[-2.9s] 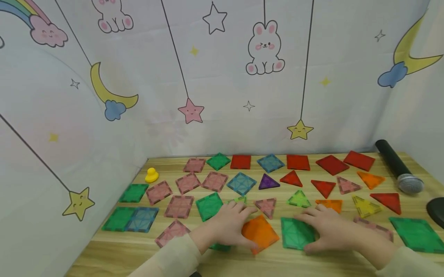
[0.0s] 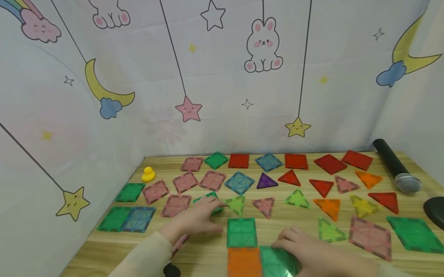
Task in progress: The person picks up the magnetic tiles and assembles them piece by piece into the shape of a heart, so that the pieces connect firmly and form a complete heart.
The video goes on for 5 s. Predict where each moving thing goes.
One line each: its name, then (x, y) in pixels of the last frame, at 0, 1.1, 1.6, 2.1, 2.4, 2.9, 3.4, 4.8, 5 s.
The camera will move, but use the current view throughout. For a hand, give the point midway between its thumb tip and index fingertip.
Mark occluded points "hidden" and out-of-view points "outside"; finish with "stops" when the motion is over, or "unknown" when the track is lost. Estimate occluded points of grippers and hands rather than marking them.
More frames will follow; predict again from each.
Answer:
green square magnetic tile: (209, 203) (218, 203) (259, 227) (278, 229) (279, 230) (275, 234) stops
left hand: (222, 215) (213, 205) (250, 225) (251, 234) (245, 243) (246, 247) (239, 241) (230, 206) (206, 202)
right hand: (272, 261) (276, 239) (263, 224) (277, 226) (278, 227) (276, 232) (278, 236) (274, 242) (273, 239)

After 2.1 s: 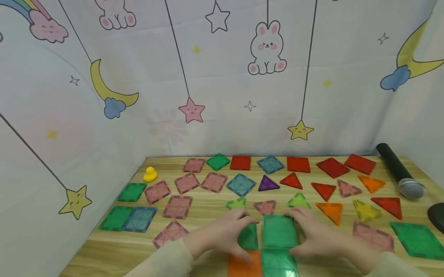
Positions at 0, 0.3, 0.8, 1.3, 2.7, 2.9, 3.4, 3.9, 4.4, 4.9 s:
green square magnetic tile: (280, 232) (280, 233) (275, 237) (274, 238) stops
blue square magnetic tile: (140, 219) (140, 219) (140, 219) (140, 219) (140, 219) (140, 219) (146, 216) (144, 220) (150, 220) (158, 206)
green square magnetic tile: (116, 218) (116, 218) (116, 218) (116, 218) (116, 218) (116, 218) (116, 218) (113, 212) (122, 223) (134, 235)
left hand: (252, 236) (246, 245) (246, 249) (239, 243) (231, 207) (207, 203) (157, 217) (144, 221) (152, 220) (162, 206)
right hand: (278, 229) (279, 230) (277, 235) (279, 239) (275, 245) stops

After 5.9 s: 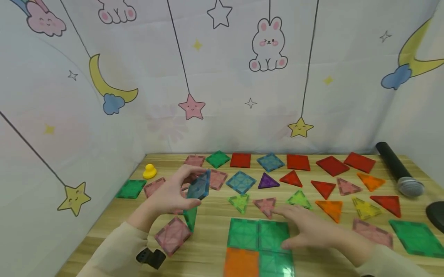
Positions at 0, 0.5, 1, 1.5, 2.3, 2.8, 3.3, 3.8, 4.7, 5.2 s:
blue square magnetic tile: (199, 186) (245, 193) (239, 191) (236, 201) (245, 224) (246, 220) (241, 222) stops
green square magnetic tile: (190, 218) (240, 222) (259, 217) (280, 214) (273, 226) (273, 221) stops
left hand: (201, 184) (246, 188) (241, 188) (239, 198) (247, 222) (244, 210) (250, 208) stops
right hand: (268, 224) (235, 212) (251, 215) (272, 214) (270, 219) (270, 211) (267, 207) (269, 212) (344, 207) unknown

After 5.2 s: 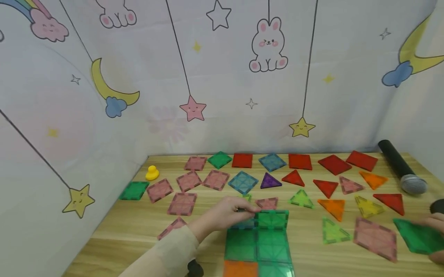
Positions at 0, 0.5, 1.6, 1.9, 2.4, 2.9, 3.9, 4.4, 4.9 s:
green square magnetic tile: (422, 231) (422, 228) (292, 232) stops
green square magnetic tile: (134, 191) (134, 191) (134, 191) (134, 191) (134, 191) (136, 188) (142, 192) (200, 206) (214, 226)
left hand: (253, 211) (253, 211) (252, 210) (250, 209) (205, 192) (154, 189) (136, 186) (195, 201) (213, 219)

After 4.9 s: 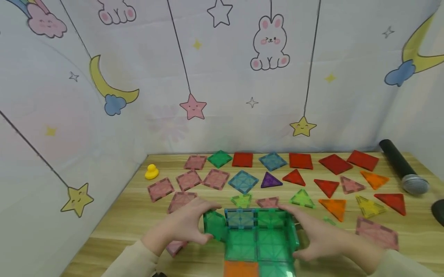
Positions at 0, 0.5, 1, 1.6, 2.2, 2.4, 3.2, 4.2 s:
green square magnetic tile: (215, 225) (223, 233) stops
pink square magnetic tile: (216, 179) (216, 179) (216, 179) (216, 190) stops
left hand: (214, 219) (226, 224) (218, 190) (216, 181) (220, 167) (218, 169) (218, 165) (217, 155)

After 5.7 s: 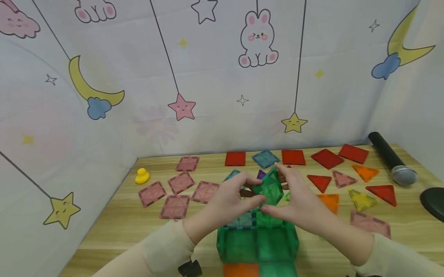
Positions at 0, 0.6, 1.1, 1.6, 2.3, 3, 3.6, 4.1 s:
green square magnetic tile: (269, 189) (297, 230) hidden hidden (301, 259) stops
red square magnetic tile: (235, 158) (235, 158) (235, 158) (235, 158) (235, 158) (235, 158) (235, 158) (223, 162)
left hand: (258, 190) (249, 206) (241, 212) (240, 212) (226, 191) (215, 184) (229, 166) (216, 167)
right hand: (262, 183) (284, 216) unknown

